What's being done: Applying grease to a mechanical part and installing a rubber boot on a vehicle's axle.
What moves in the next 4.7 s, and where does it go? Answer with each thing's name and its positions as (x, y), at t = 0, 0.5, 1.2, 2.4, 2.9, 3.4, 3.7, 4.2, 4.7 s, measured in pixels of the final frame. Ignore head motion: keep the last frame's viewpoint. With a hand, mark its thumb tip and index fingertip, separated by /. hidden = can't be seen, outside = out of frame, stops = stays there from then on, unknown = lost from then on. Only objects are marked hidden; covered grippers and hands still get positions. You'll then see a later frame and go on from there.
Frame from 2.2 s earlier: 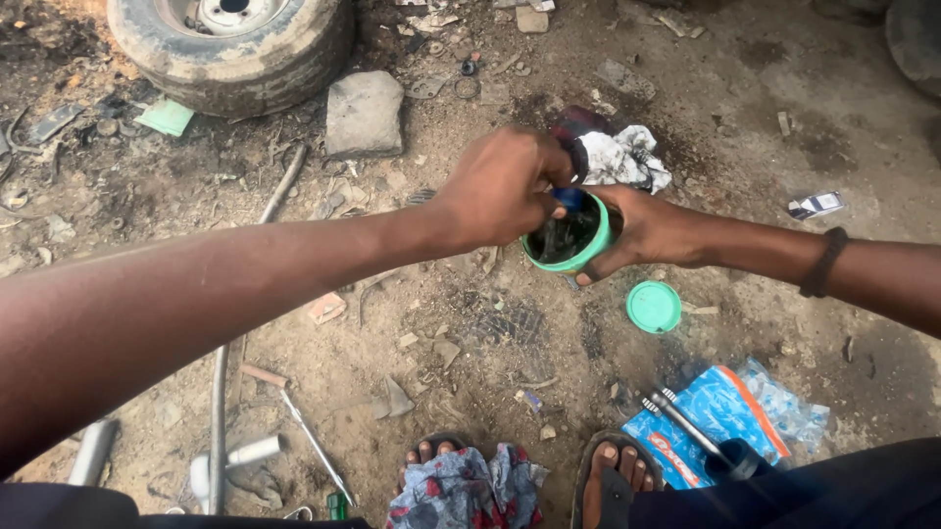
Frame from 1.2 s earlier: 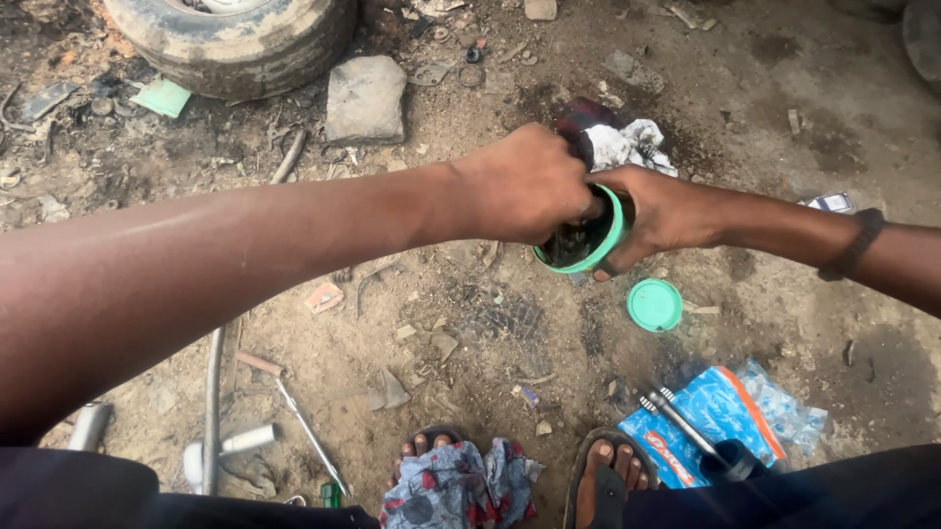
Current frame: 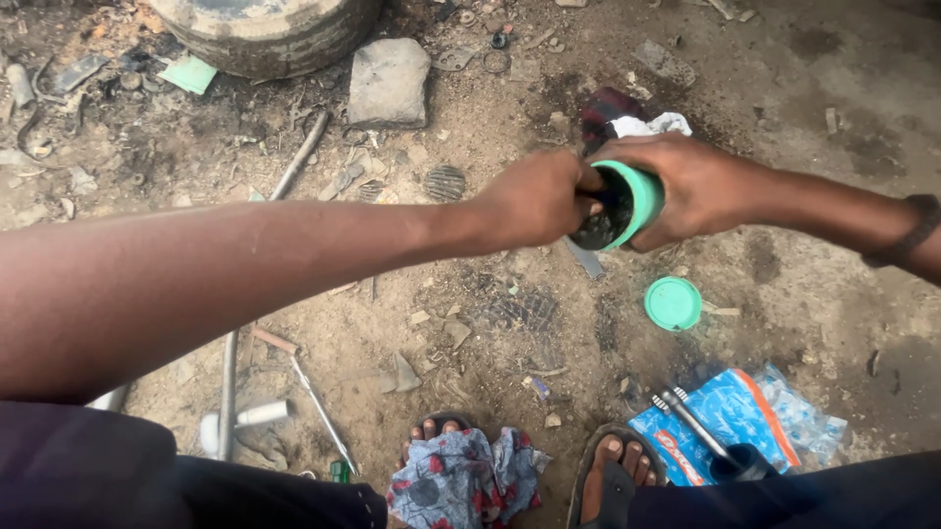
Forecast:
green grease tub: (617, 206) (614, 210) (607, 223) (631, 213) (633, 229) (643, 238) stops
small grease-coated part: (594, 223) (594, 230) (584, 254) (549, 192) (530, 155) (560, 89) outside hidden hidden
left hand: (589, 212)/(594, 198) (593, 214)/(599, 200) (581, 234)/(588, 245) (540, 186)/(564, 180) (512, 136)/(531, 132) (558, 58)/(585, 72) outside outside outside
right hand: (640, 255)/(583, 183) (640, 251)/(582, 182) (629, 270)/(574, 197) (640, 266)/(616, 202) (631, 258)/(618, 211) (680, 155)/(674, 124) outside outside outside

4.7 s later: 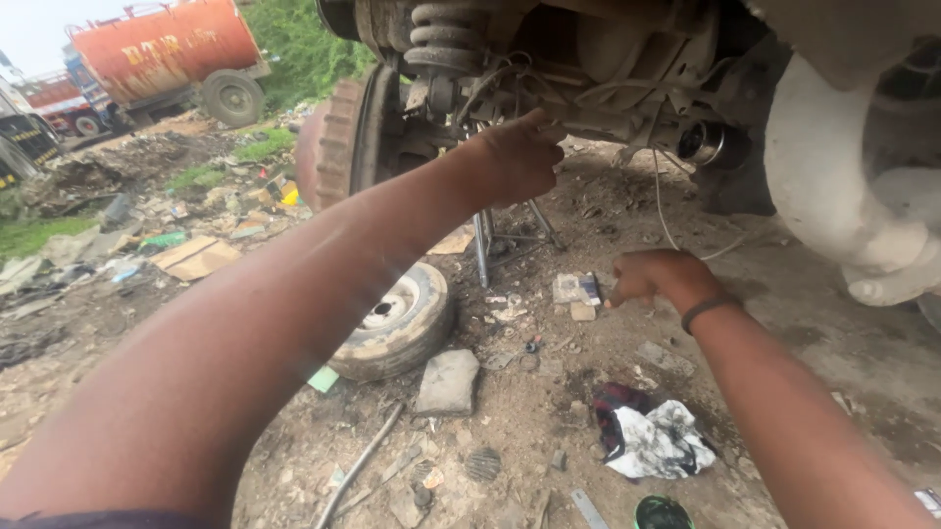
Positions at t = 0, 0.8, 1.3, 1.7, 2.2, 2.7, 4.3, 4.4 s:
left hand: (501, 202)/(516, 193) (476, 236)/(474, 257) (475, 252)/(480, 258) (461, 284)/(469, 237) (461, 257)/(504, 211) (474, 256)/(465, 241) unknown
right hand: (610, 309)/(621, 278) (615, 313)/(618, 272) (606, 324)/(611, 295) (609, 321)/(613, 273) (609, 310)/(615, 286) (607, 306)/(615, 283) (654, 313)/(675, 307) (651, 312)/(675, 308)

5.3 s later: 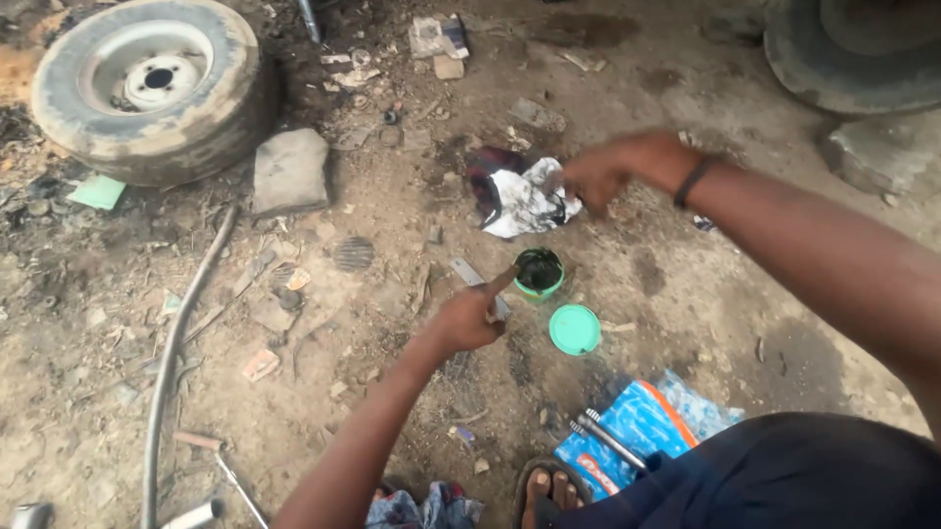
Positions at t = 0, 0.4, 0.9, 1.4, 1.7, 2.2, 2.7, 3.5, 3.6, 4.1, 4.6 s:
green grease tub: (538, 275) (535, 266) (515, 266) (513, 252) (499, 255) (510, 247) (481, 212) (513, 192) (507, 206) (504, 220) (484, 205)
left hand: (499, 327)/(514, 264) (503, 326)/(517, 267) (518, 334)/(498, 284) (494, 289)/(509, 265) (495, 321)/(481, 260) (499, 323)/(498, 256) (419, 249)/(461, 226) (458, 276)/(452, 232) (461, 284)/(449, 223) (483, 291)/(488, 229) (463, 267)/(475, 219)
right hand: (599, 229)/(544, 192) (559, 288)/(532, 240) (529, 295)/(512, 241) (527, 288)/(513, 237) (514, 288)/(504, 236) (529, 281)/(520, 235) (498, 255)/(472, 207) (533, 230)/(501, 169) (530, 242)/(494, 183) (533, 245)/(498, 203) (496, 252)/(472, 177)

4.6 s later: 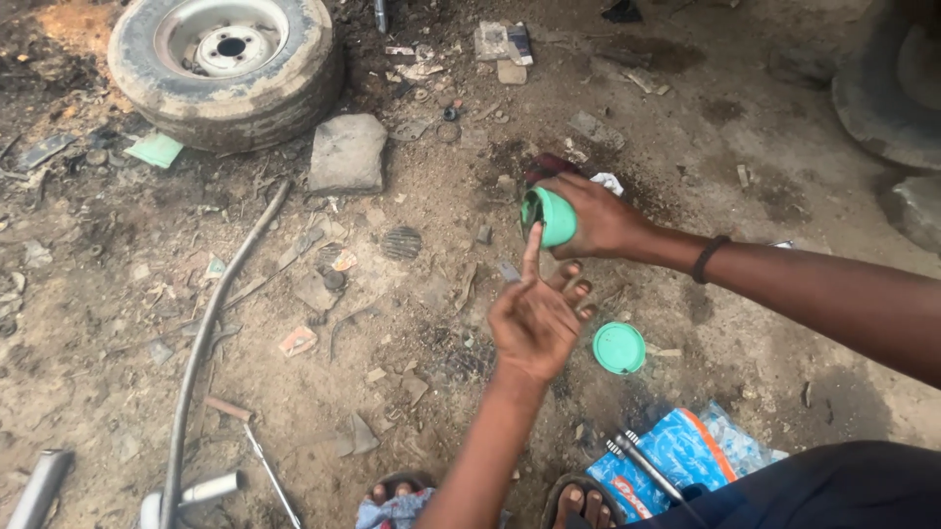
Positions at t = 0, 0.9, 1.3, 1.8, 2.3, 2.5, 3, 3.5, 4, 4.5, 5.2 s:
green grease tub: (548, 216) (550, 205) (542, 191) (508, 230) (519, 237) (553, 211) (646, 279) (648, 265) (648, 265) (648, 265) (637, 280)
round green lid: (619, 348) (619, 348) (619, 348) (619, 348) (619, 348) (619, 348) (619, 348) (619, 348) (624, 356) (644, 243) (648, 274)
left hand: (530, 274)/(539, 228) (457, 251)/(515, 211) (468, 259)/(507, 241) (502, 264)/(499, 273) (513, 268)/(513, 291) (524, 284)/(507, 293) (480, 265)/(523, 269) (494, 278)/(512, 281) (494, 279)/(510, 284) (508, 284)/(535, 290) (504, 293)/(528, 298)
right hand: (551, 264)/(538, 186) (555, 253)/(549, 173) (552, 238)/(544, 160) (520, 280)/(503, 199) (533, 279)/(518, 210) (561, 255)/(561, 191) (662, 322)/(657, 273) (621, 341)/(640, 317) (636, 378)/(613, 327) (636, 261)/(647, 241) (678, 309)/(636, 255)

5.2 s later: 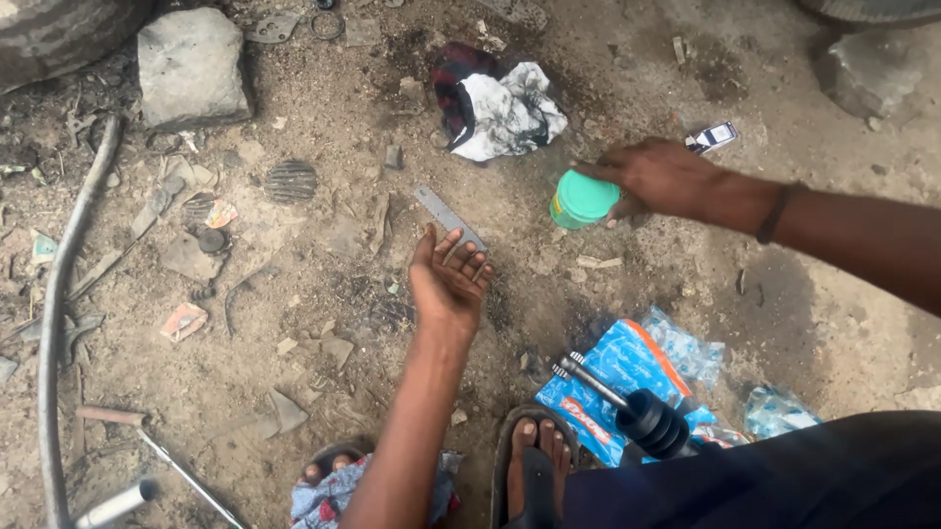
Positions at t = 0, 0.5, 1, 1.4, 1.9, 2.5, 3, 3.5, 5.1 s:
blue rag with red pattern: (360, 495) (360, 495) (360, 495) (432, 495) (397, 251) (502, 150) (434, 177) (516, 119) (482, 171)
left hand: (429, 233)/(458, 234) (457, 219)/(481, 225) (282, 173)/(373, 140) (401, 182)/(417, 172) (307, 152)/(295, 111) (531, 130)/(449, 61) (417, 193)/(467, 136) (409, 189)/(524, 174) (464, 237)/(462, 232)
right hand: (618, 222)/(571, 167) (610, 231)/(591, 190) (473, 497)/(442, 459) (405, 472)/(370, 450) (344, 152)/(331, 168) (486, 30)/(456, 81) (402, 103)/(384, 106) outside (411, 132)/(428, 142)

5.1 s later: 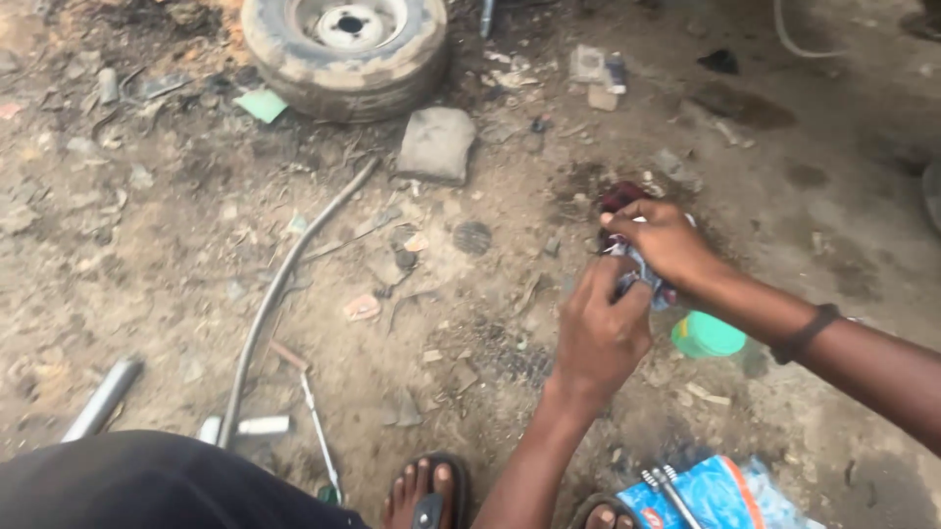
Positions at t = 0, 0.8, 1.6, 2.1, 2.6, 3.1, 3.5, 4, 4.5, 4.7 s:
blue rag with red pattern: (638, 273) (473, 423) (473, 423) (473, 423) (473, 423) (473, 423) hidden hidden hidden hidden
axle shaft with black rubber boots: (679, 506) (679, 506) (679, 506) outside outside outside (731, 310) (712, 75) outside outside
left hand: (636, 299)/(638, 293) (582, 251)/(608, 247) (690, 511)/(719, 490) (697, 521)/(732, 507) (680, 514)/(711, 502) (667, 467)/(674, 454) (556, 253)/(545, 285) (533, 77)/(518, 150) outside outside
right hand: (606, 221)/(610, 234) (538, 354)/(523, 338) outside outside outside outside outside/(911, 333) outside outside outside

